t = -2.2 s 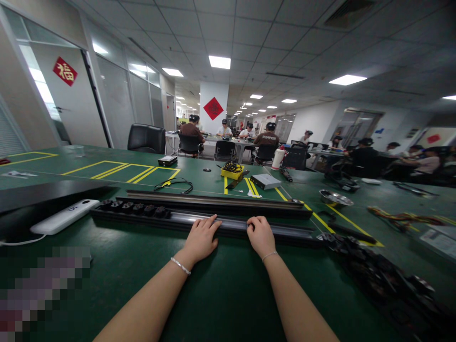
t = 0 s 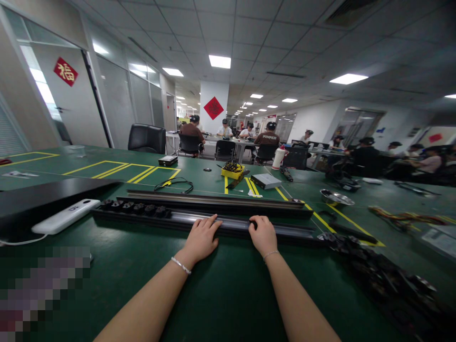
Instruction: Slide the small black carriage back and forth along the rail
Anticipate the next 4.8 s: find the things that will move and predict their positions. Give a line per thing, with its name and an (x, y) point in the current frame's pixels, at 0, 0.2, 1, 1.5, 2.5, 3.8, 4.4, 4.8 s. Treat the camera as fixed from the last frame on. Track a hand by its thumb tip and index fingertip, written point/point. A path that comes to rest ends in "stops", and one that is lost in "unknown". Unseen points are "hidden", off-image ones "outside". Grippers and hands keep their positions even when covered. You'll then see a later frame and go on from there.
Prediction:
small black carriage: (254, 224) (254, 224) (256, 224) (257, 224) (259, 224) stops
right hand: (253, 225)/(250, 221) (254, 225)/(250, 222) (256, 225)/(253, 220) (257, 225)/(253, 221) (259, 225)/(257, 220) stops

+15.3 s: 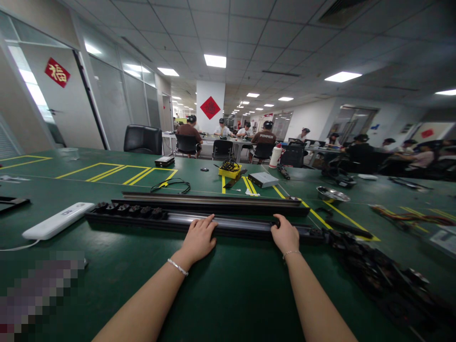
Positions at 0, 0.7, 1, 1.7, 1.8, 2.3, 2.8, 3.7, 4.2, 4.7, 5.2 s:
small black carriage: (277, 224) (278, 224) (279, 224) (281, 224) (281, 224) (282, 224) (283, 224) (288, 225) stops
right hand: (276, 225)/(275, 216) (279, 226)/(275, 216) (279, 226)/(275, 217) (281, 227)/(278, 218) (281, 227)/(278, 218) (282, 226)/(279, 217) (284, 226)/(281, 217) (288, 227)/(285, 219) stops

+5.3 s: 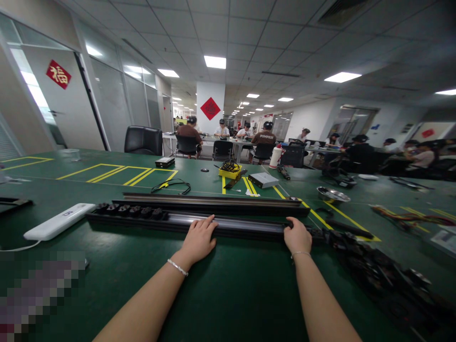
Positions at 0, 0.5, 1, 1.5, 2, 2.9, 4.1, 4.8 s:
small black carriage: (290, 225) (292, 225) (292, 225) (295, 226) (296, 227) (298, 227) stops
right hand: (289, 227)/(287, 219) (291, 227)/(289, 220) (292, 227)/(290, 219) (293, 228)/(293, 220) (293, 228)/(295, 221) stops

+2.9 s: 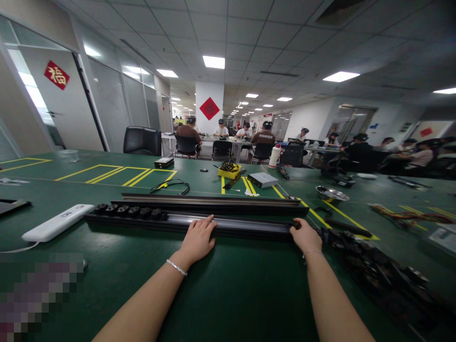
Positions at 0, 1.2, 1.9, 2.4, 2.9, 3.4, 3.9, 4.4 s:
right hand: (293, 227)/(294, 221) (294, 227)/(295, 223) (296, 227)/(297, 222) (298, 228)/(298, 223) (297, 227)/(300, 222) (298, 227)/(302, 224) stops

